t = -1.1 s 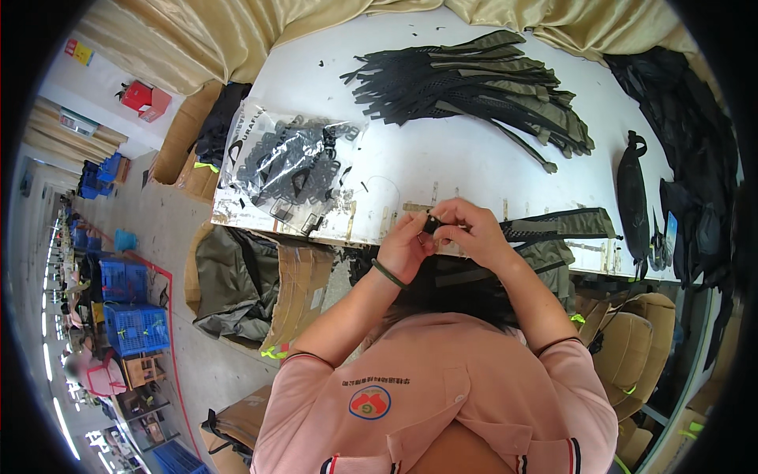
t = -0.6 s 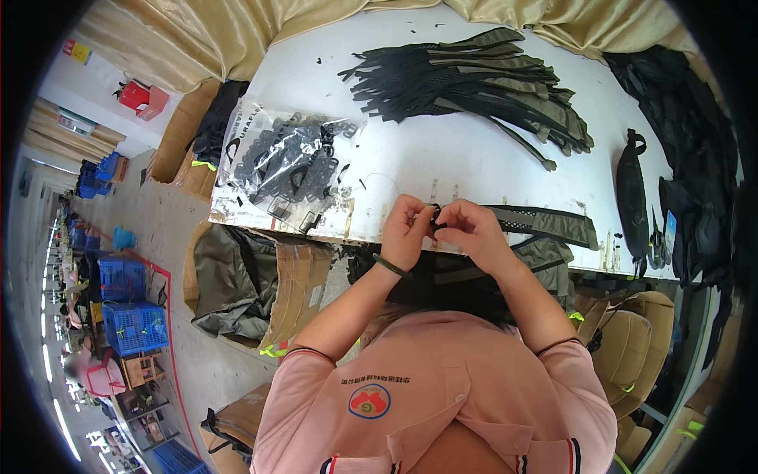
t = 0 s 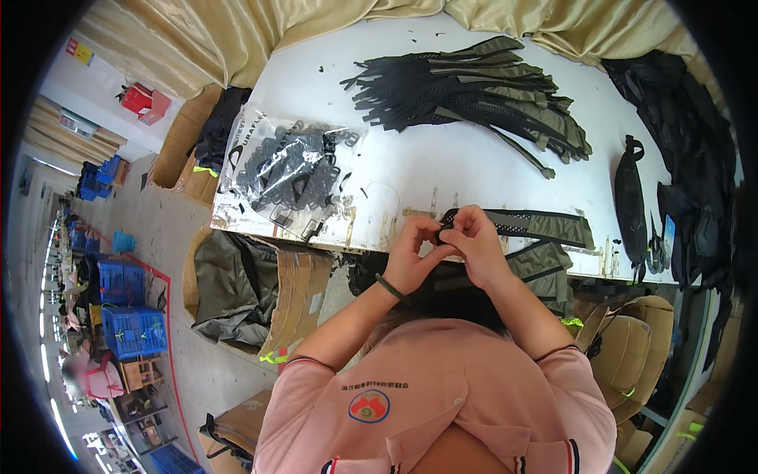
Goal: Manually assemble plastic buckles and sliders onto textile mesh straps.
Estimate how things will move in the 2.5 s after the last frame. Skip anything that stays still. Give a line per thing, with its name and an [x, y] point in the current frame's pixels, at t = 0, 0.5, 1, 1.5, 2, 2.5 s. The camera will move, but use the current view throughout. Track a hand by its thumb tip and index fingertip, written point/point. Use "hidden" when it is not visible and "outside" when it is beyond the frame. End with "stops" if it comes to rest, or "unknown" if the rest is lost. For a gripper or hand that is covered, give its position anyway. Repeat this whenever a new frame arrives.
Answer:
olive and black mesh strap: [515, 223] [513, 224] [486, 258] stops
small black plastic buckle: [439, 235] [435, 254] hidden hidden hidden hidden
olive and black mesh strap: [488, 127] [488, 127] [490, 126] [438, 242] [473, 200] [465, 202]
left hand: [446, 246]/[440, 233] [436, 262]/[435, 252] [371, 270]/[372, 259] [418, 205]/[442, 211] [401, 201]/[405, 203] [391, 201]/[408, 201]
right hand: [447, 230]/[457, 225] [440, 241]/[440, 246] [508, 150]/[514, 140] [475, 273]/[478, 262] [537, 132]/[540, 112] [491, 145]/[502, 109]

